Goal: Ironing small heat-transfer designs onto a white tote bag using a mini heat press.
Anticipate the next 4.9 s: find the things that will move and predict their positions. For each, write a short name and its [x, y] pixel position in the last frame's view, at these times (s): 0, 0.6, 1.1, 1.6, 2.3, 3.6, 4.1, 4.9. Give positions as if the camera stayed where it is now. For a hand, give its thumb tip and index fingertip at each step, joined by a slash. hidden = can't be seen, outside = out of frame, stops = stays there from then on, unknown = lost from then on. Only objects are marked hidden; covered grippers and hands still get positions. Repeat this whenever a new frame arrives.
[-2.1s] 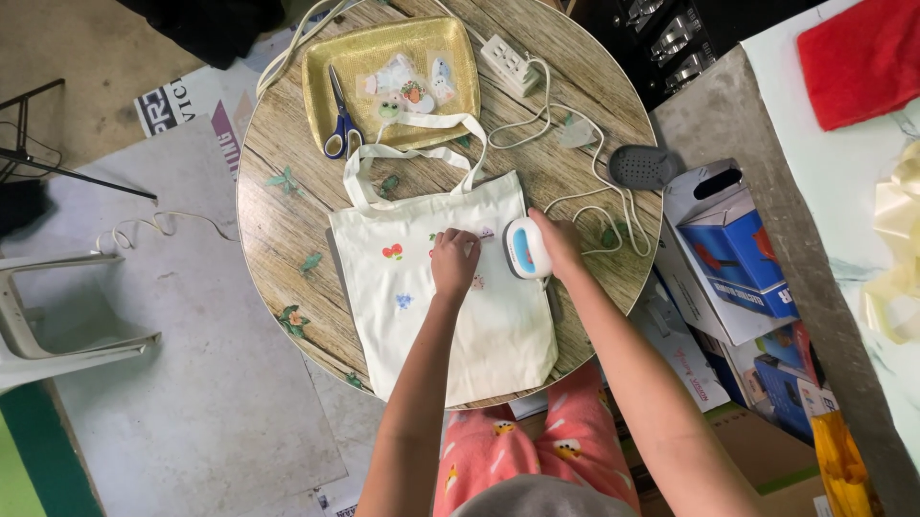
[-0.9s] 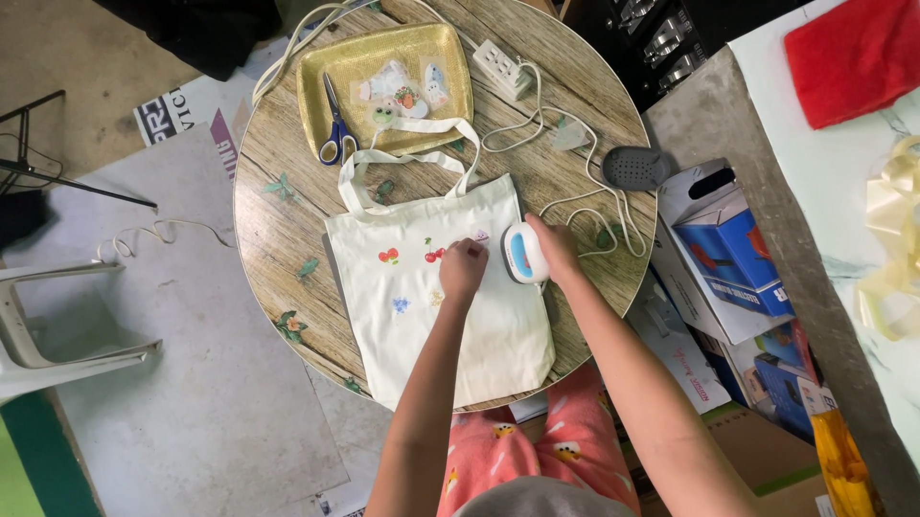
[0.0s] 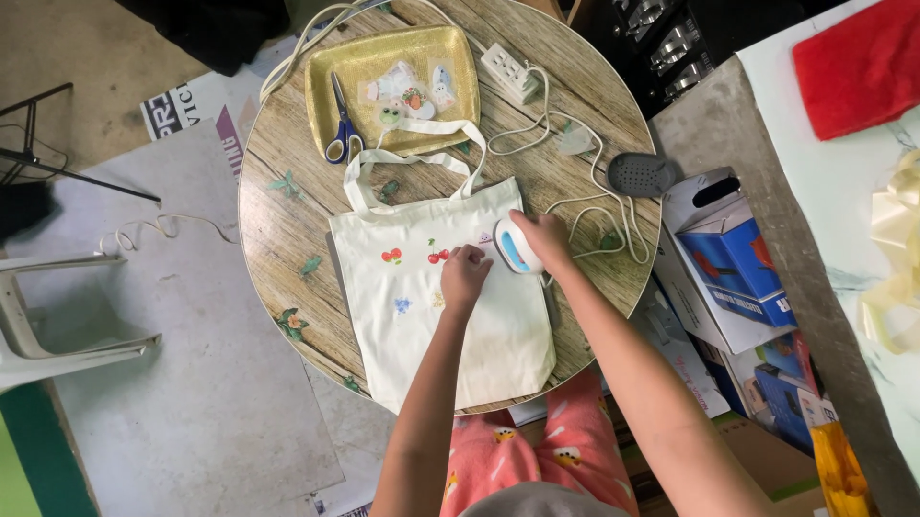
white and blue mini heat press: [517, 244] [498, 230] [496, 235] [496, 235] [499, 239] [505, 226] [506, 223] [526, 230]
left hand: [490, 264]/[480, 257] [480, 262]/[469, 256] [469, 261]/[463, 259] [468, 265]/[460, 258] [482, 228]/[481, 209] [513, 214]/[524, 201] [492, 211]/[498, 198] [502, 264]/[493, 254]
right hand: [512, 212]/[518, 235] [470, 218]/[495, 219] [474, 213]/[496, 225] [472, 221]/[496, 230] [488, 225]/[499, 232] [491, 226]/[493, 206] [488, 230]/[503, 226] [524, 196]/[534, 219]

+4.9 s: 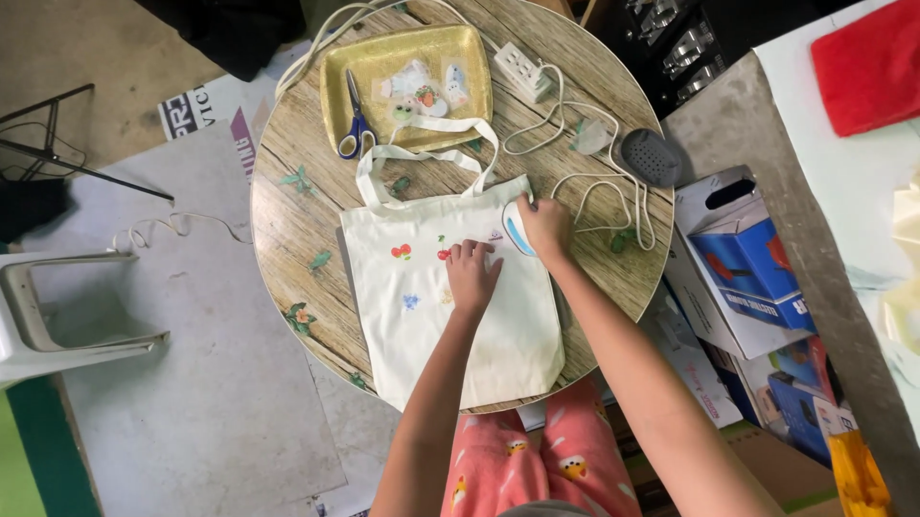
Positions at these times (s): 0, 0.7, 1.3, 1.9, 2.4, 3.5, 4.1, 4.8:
white and blue mini heat press: [523, 227] [524, 233] [526, 239] [523, 232] [507, 220] [500, 225] [502, 229] [505, 246]
left hand: [499, 261]/[491, 250] [496, 251]/[490, 250] [491, 249]/[485, 248] [492, 250]/[488, 248] [490, 251]/[487, 248] [494, 269]/[468, 233] [493, 274]/[464, 227] [482, 279]/[462, 224]
right hand: [521, 193]/[531, 216] [522, 201]/[533, 222] [522, 206]/[535, 226] [516, 199]/[529, 219] [485, 201]/[502, 210] [480, 221]/[494, 220] [483, 224]/[499, 223] [487, 246]/[501, 246]

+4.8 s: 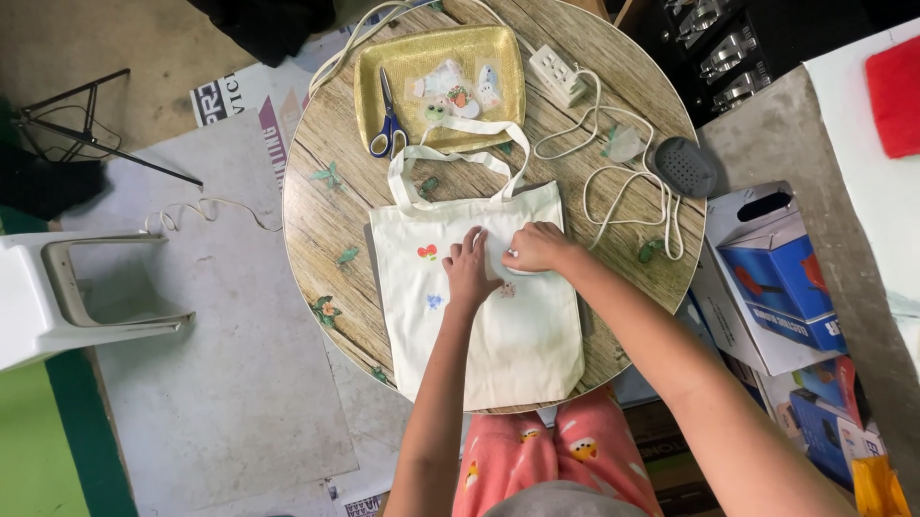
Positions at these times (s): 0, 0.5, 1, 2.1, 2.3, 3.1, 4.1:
white and blue mini heat press: [526, 257] [553, 256] [556, 247] [555, 251] stops
left hand: [501, 288]/[483, 233] [499, 253]/[496, 228] [519, 229]/[527, 212] [516, 243]/[514, 241] [516, 245]/[513, 243] [523, 257]/[519, 243] [507, 235]/[503, 234]
right hand: [508, 257]/[522, 257] [538, 229]/[559, 252] [545, 219]/[565, 241] [544, 223]/[562, 245] stops

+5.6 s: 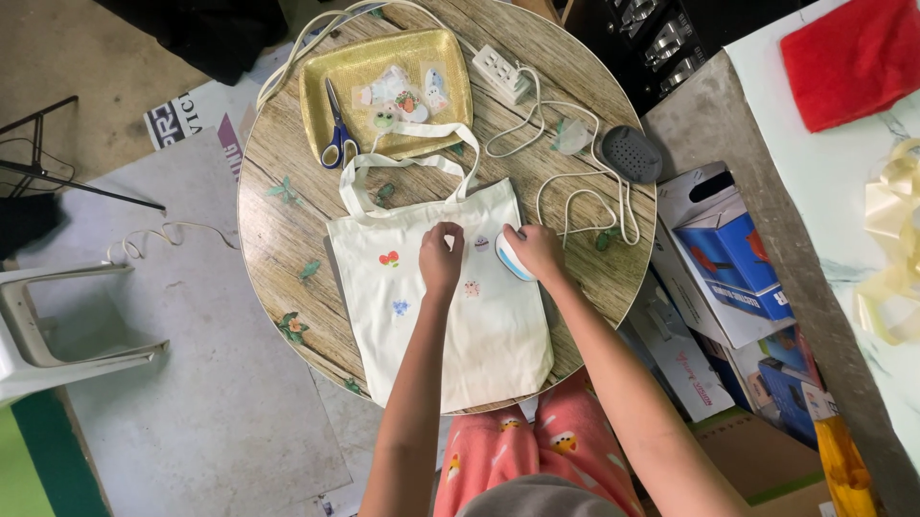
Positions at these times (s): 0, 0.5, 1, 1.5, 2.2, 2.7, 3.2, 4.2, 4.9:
white and blue mini heat press: [516, 254] [514, 254] [498, 237] [492, 228] [506, 221] [525, 249] [554, 284] [674, 256] [694, 187]
small clear transfer film: [482, 243] [482, 243] [482, 243] [482, 243] [482, 243] [463, 278] [498, 312] [632, 190] [621, 163]
left hand: [461, 232]/[457, 231] [476, 256]/[474, 254] [477, 257]/[474, 255] [477, 258]/[474, 257] [465, 252]/[462, 253] [454, 264]/[451, 265] [497, 303]/[493, 304] [618, 206]/[613, 205] [614, 179]/[609, 178]
right hand: [504, 227]/[522, 247] [504, 227]/[521, 248] [475, 220]/[496, 230] [467, 225]/[484, 224] [487, 197]/[502, 210] [519, 220]/[531, 240] [535, 271]/[555, 277] [665, 255]/[667, 226] [686, 175]/[705, 154]

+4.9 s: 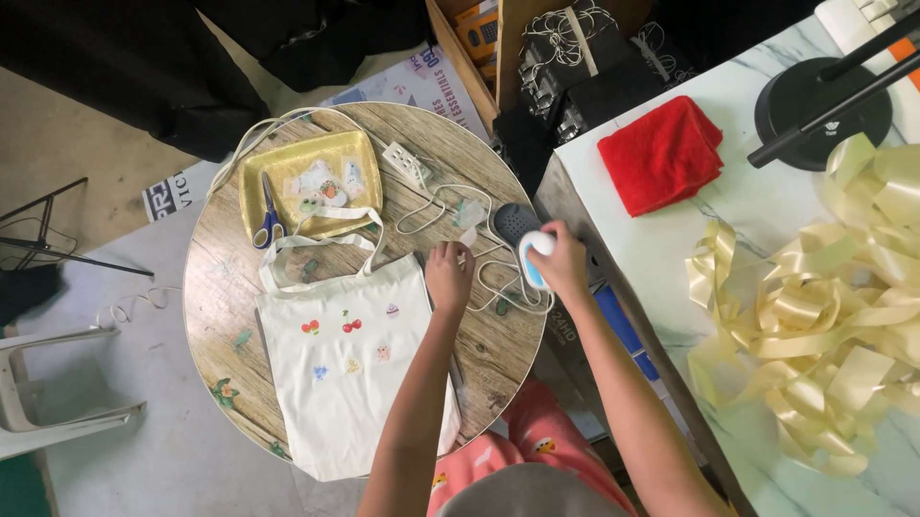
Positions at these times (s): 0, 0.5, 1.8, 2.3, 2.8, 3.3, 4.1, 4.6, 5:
white and blue mini heat press: [538, 258] [510, 228] [505, 242] [490, 255] [492, 259] [495, 253] [493, 252] [491, 249] [487, 247]
dark grey heat press base: [516, 225] [516, 225] [506, 248] [492, 260] [492, 262] [491, 254] [488, 251] stops
small clear transfer film: [469, 238] [458, 242] [471, 267] hidden hidden hidden hidden hidden hidden
left hand: [468, 252]/[463, 251] [461, 255]/[455, 257] [465, 276]/[464, 270] [469, 273]/[468, 267] [477, 277]/[475, 272] [474, 273]/[473, 266] stops
right hand: [529, 248]/[544, 229] [501, 231]/[505, 209] [506, 248]/[489, 230] [491, 263]/[475, 245] [493, 263]/[477, 247] [495, 259]/[484, 241] [494, 256]/[484, 239] [491, 255]/[481, 231] [486, 251]/[477, 225]

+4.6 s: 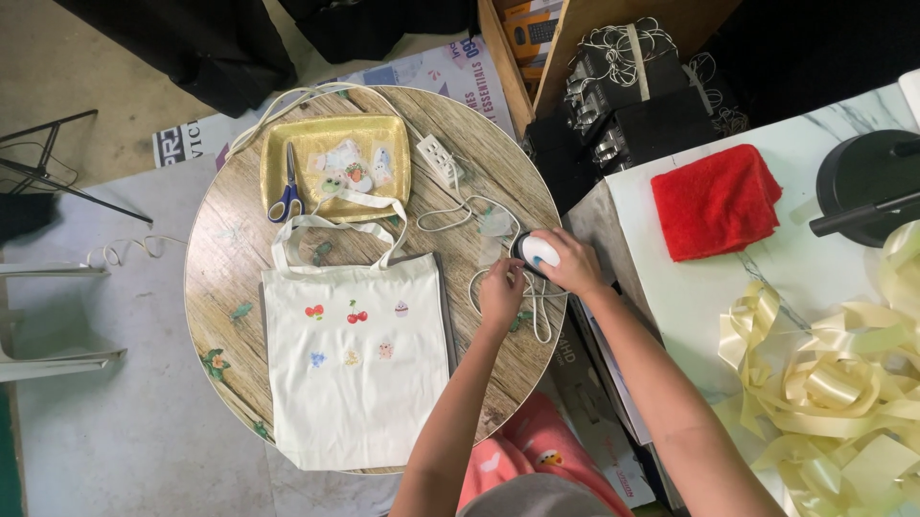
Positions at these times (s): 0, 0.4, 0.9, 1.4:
left hand: [519, 269]/[520, 264] [520, 269]/[519, 264] [514, 277]/[512, 269] [517, 290]/[517, 282]

